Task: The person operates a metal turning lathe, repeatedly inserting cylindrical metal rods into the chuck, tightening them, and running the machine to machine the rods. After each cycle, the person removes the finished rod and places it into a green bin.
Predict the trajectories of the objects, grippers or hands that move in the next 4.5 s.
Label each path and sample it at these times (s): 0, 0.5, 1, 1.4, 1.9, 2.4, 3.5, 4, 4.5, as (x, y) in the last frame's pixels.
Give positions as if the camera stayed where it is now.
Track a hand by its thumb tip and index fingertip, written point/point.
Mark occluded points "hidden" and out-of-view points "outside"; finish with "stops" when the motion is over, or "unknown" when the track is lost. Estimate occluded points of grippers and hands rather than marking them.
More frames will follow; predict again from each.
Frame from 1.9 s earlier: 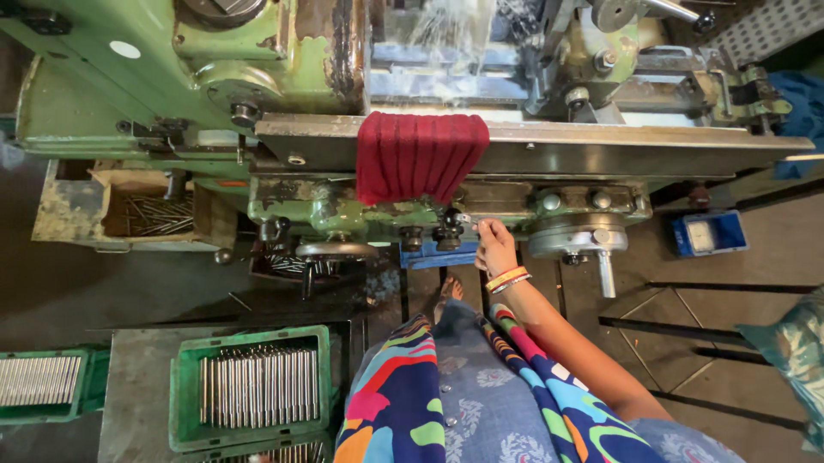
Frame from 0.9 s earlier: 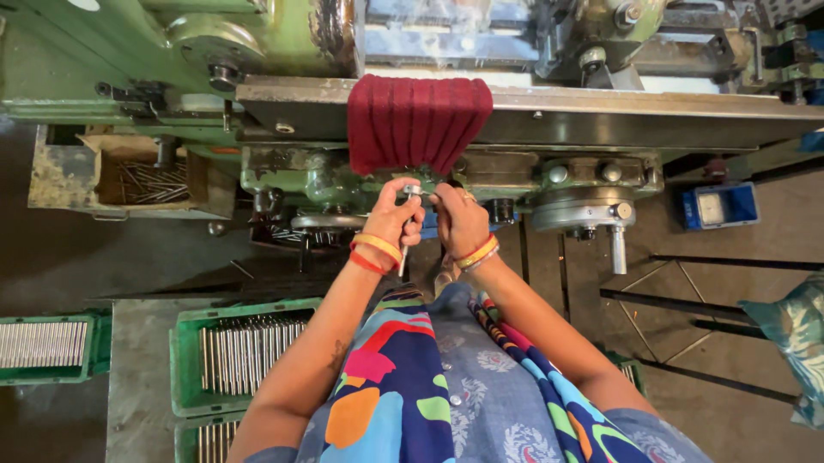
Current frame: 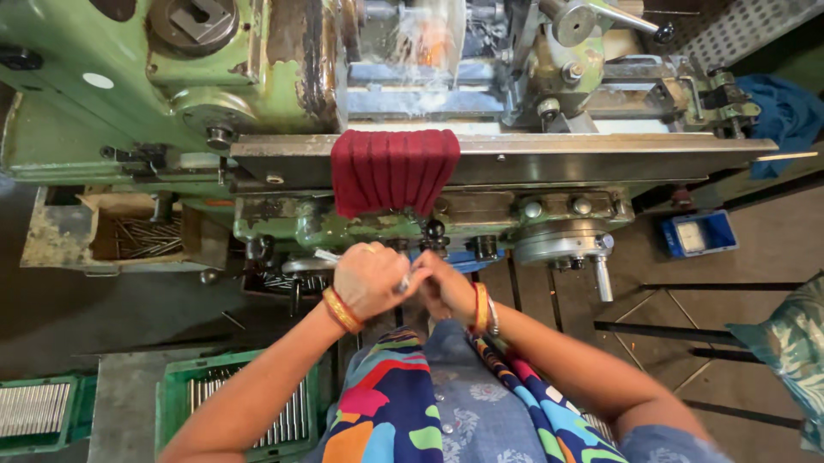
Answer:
steel rod: (366, 270) (284, 326) (314, 308) (321, 296) (371, 241) outside (447, 39) stops
metal ring clamp (drive dog): (406, 283) (292, 316) (320, 297) (327, 285) (379, 229) outside (412, 23) stops
small metal key: hidden (537, 257) (505, 248) (514, 245) (580, 191) (703, 28) (640, 60) stops
tailstock lever with black knob: (627, 18) (627, 18) (627, 18) (627, 18) (627, 18) (627, 18) (609, 26) stops
left hand: (419, 271)/(392, 280) (304, 300)/(294, 328) (331, 288)/(316, 312) (340, 275)/(323, 299) (393, 224)/(370, 240) outside/(439, 11) (423, 3)/(430, 14) stops
right hand: (432, 255)/(436, 282) (542, 253)/(537, 258) (512, 246)/(509, 251) (523, 241)/(518, 247) (570, 187)/(564, 190) (690, 28)/(693, 19) (641, 61)/(641, 50) stops

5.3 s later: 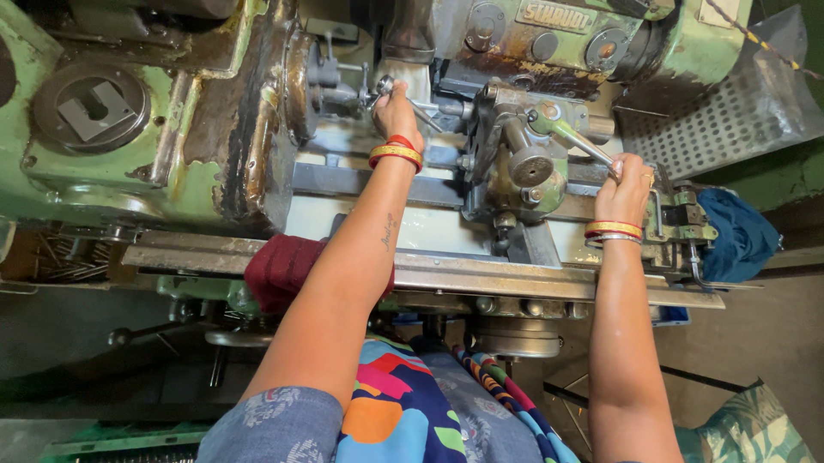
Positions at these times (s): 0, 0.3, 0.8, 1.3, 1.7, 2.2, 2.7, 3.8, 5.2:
steel rod: (417, 112) (417, 110) (421, 113) (408, 117) (400, 110) (399, 107) (381, 107) hidden hidden
steel rod: (427, 107) (427, 107) (427, 106) (416, 135) (408, 131) (397, 126) (421, 157) hidden (317, 335)
metal ring clamp (drive dog): (384, 86) (383, 87) (388, 89) (373, 101) (365, 102) (357, 102) hidden hidden hidden
metal ring clamp (drive dog): (364, 98) (364, 98) (368, 99) hidden hidden hidden hidden hidden (331, 321)
tailstock lever with black knob: (579, 140) (580, 140) (578, 140) (578, 142) (585, 141) (577, 148) hidden (518, 115) hidden
left hand: (399, 72)/(404, 80) (396, 70)/(405, 77) (401, 74)/(408, 82) (383, 81)/(390, 91) (373, 77)/(383, 84) (363, 74)/(375, 79) (402, 149)/(383, 141) (316, 238)/(309, 220) (333, 323)/(315, 307)
right hand: (617, 168)/(616, 160) (617, 168)/(616, 159) (618, 167)/(611, 171) (615, 172)/(615, 167) (622, 159)/(620, 156) (614, 185)/(616, 159) (690, 328)/(700, 318) (460, 327)/(467, 315) (351, 312)/(346, 323)

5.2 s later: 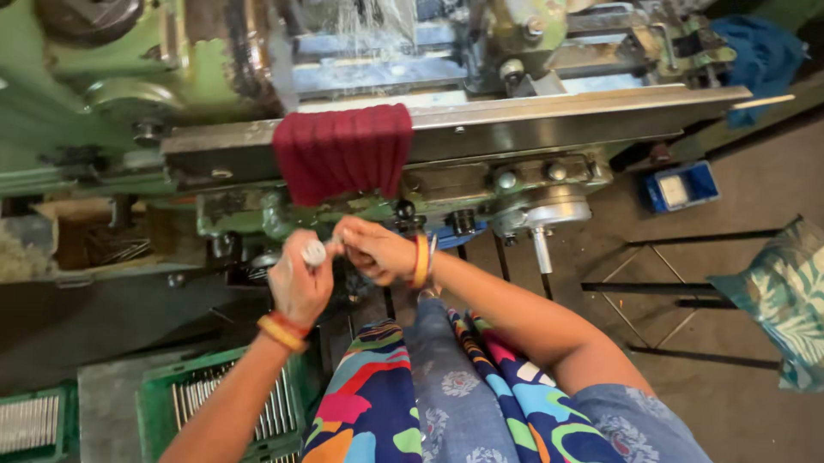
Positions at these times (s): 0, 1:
steel rod: (313, 253) (229, 380)
metal ring clamp (drive dog): (331, 248) (457, 188)
left hand: (332, 247)/(308, 233) (242, 371)/(227, 362)
right hand: (347, 232)/(345, 245) (473, 189)/(474, 192)

